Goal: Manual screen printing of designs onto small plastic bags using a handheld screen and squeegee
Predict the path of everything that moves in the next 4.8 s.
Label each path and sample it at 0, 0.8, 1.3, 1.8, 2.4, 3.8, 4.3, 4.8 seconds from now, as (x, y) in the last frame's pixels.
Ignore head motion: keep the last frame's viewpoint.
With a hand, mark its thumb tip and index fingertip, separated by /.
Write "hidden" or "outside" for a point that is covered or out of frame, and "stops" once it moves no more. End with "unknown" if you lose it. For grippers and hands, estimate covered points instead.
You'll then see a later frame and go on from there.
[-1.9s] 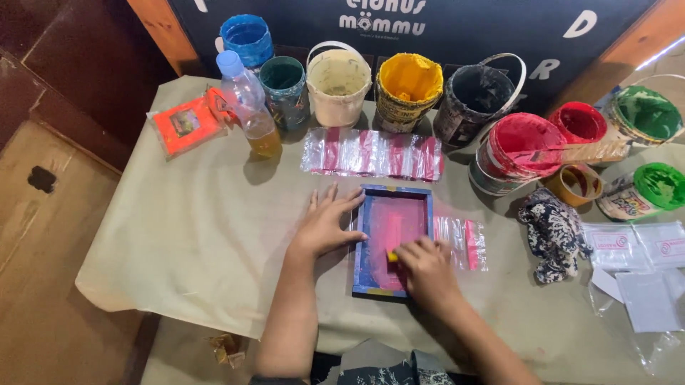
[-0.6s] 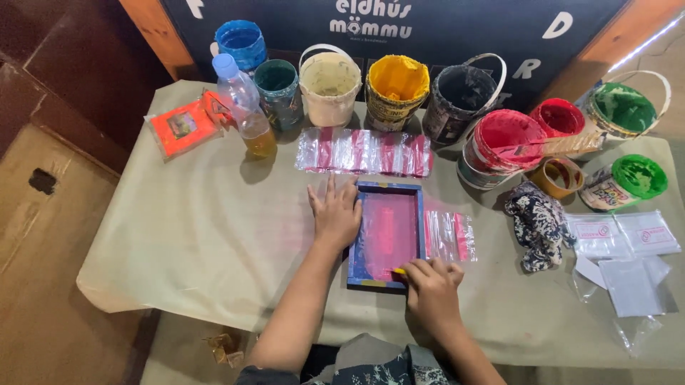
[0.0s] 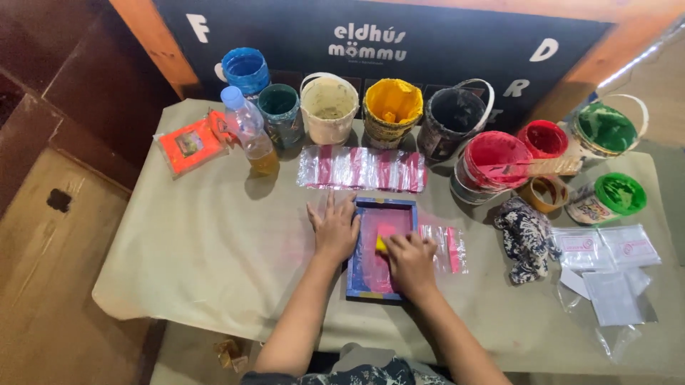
small yellow squeegee: (383, 245) (399, 223) (390, 277) (383, 231) (386, 240) (388, 280) (396, 218) (394, 273)
left hand: (359, 216)/(358, 198) (359, 216)/(355, 211) (357, 216)/(356, 212) (357, 215)/(356, 209) (358, 216)/(356, 212) (358, 215)/(357, 204) (357, 215)/(356, 210) (357, 215)/(355, 211)
right hand: (380, 254)/(383, 241) (403, 226)/(398, 219) (398, 282)/(388, 273) (390, 237)/(381, 230) (391, 246)/(383, 239) (396, 285)/(385, 271) (400, 220)/(398, 218) (399, 276)/(392, 272)

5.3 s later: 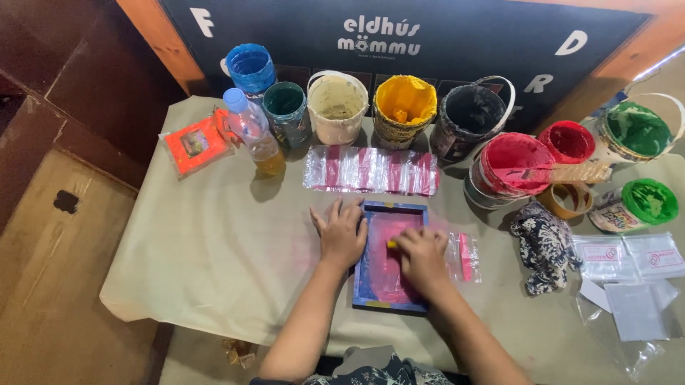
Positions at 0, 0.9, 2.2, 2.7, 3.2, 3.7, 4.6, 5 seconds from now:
blue wooden printing screen: (391, 257) (391, 258) (393, 258) (393, 258) (392, 259) (385, 256) (361, 251) (379, 255)
small yellow squeegee: (393, 245) (411, 268) (447, 309) stops
left hand: (365, 221)/(363, 218) (365, 223)/(366, 216) (365, 253)/(353, 258) (363, 252)/(353, 259) (363, 251)/(352, 259) (356, 251)/(347, 258) (329, 248)/(320, 258) (348, 248)/(340, 253)
right hand: (399, 249)/(391, 243) (408, 272)/(402, 261) (447, 263)/(444, 249) (451, 262)/(446, 250) (451, 262)/(446, 251) (452, 262)/(448, 249) (469, 266)/(468, 252) (419, 291)/(413, 272)

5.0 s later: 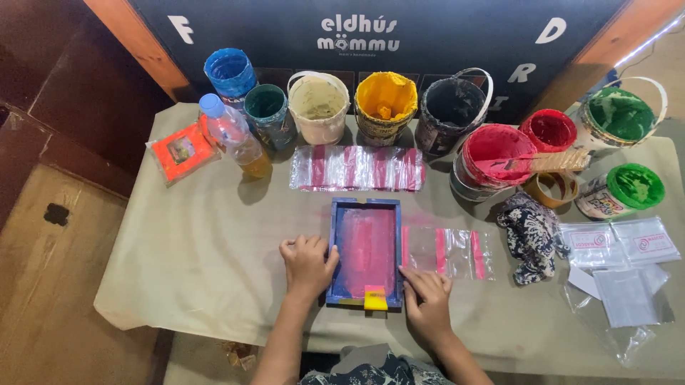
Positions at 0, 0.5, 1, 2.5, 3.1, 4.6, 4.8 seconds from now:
small yellow squeegee: (376, 299) (376, 299) (376, 299) (374, 267) (366, 263) (382, 215) (379, 233)
left hand: (334, 247)/(327, 252) (337, 247)/(329, 251) (335, 249)/(328, 255) (333, 243)/(329, 226) (332, 249)/(338, 224) (341, 227)/(343, 214) (336, 225)/(343, 211)
right hand: (405, 287)/(399, 268) (408, 286)/(401, 270) (408, 287)/(402, 273) (375, 278)/(371, 274) (367, 271)/(362, 260) (386, 220)/(380, 213) (380, 240)/(377, 230)

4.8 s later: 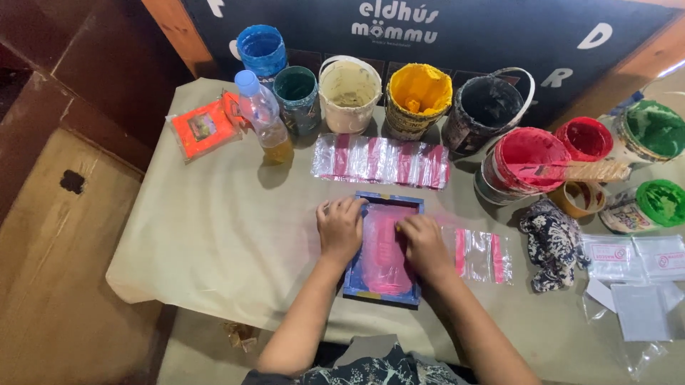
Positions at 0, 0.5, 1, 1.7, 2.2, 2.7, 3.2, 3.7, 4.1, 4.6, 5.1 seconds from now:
small yellow squeegee: (400, 227) (401, 268) (402, 232) (373, 278) (388, 221) (391, 267) (403, 233) (401, 266) (394, 219) (395, 267) (379, 252)
right hand: (401, 234)/(398, 224) (402, 273)/(398, 275) (407, 237)/(398, 232) (373, 284)/(370, 278) (388, 223)/(385, 216) (393, 281)/(385, 271) (412, 239)/(401, 231) (399, 275)/(393, 272) (395, 224)/(393, 216) (393, 275)/(392, 270) (384, 259)/(374, 249)

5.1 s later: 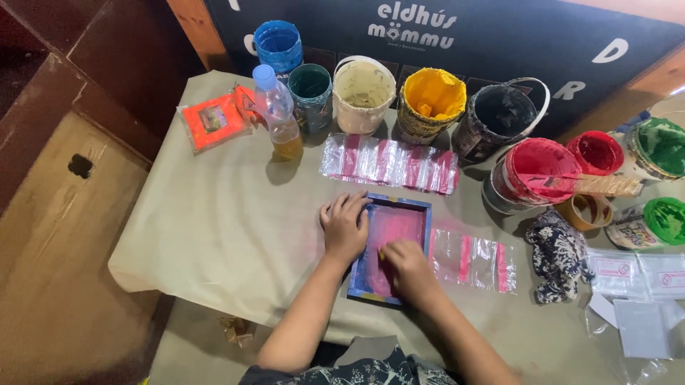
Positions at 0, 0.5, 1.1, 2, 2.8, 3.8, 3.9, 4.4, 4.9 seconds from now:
small yellow squeegee: (383, 255) (401, 231) (393, 290) (398, 288) (389, 285) (399, 249) (401, 224) (383, 270) (385, 211)
right hand: (387, 262)/(378, 251) (406, 243)/(398, 233) (397, 297)/(392, 283) (402, 295)/(397, 283) (393, 293)/(386, 283) (403, 257)/(395, 252) (403, 228)/(397, 224) (391, 276)/(380, 266) (387, 215)/(381, 210)

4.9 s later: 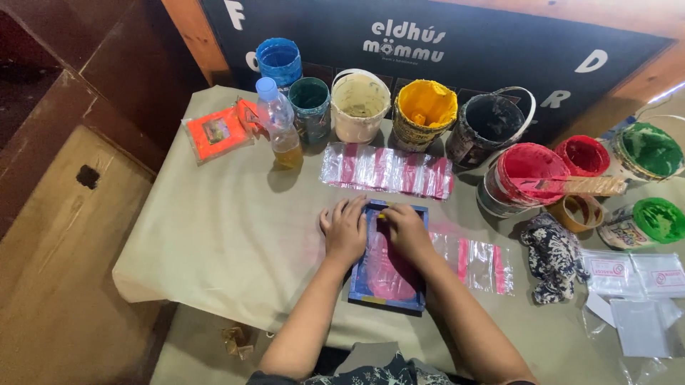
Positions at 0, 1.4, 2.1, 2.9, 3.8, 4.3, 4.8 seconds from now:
small yellow squeegee: (383, 216) (387, 288) (397, 281) (409, 218) (391, 285) (390, 241) (400, 249)
left hand: (363, 216)/(368, 202) (364, 217)/(369, 204) (364, 217)/(370, 203) (376, 302)/(375, 241) (379, 297)/(370, 235) (375, 293)/(370, 237) (377, 291)/(369, 236)
right hand: (386, 220)/(380, 215) (394, 293)/(385, 288) (400, 288)/(394, 276) (410, 222)/(409, 219) (392, 291)/(388, 294) (387, 246)/(387, 238) (404, 256)/(398, 253)

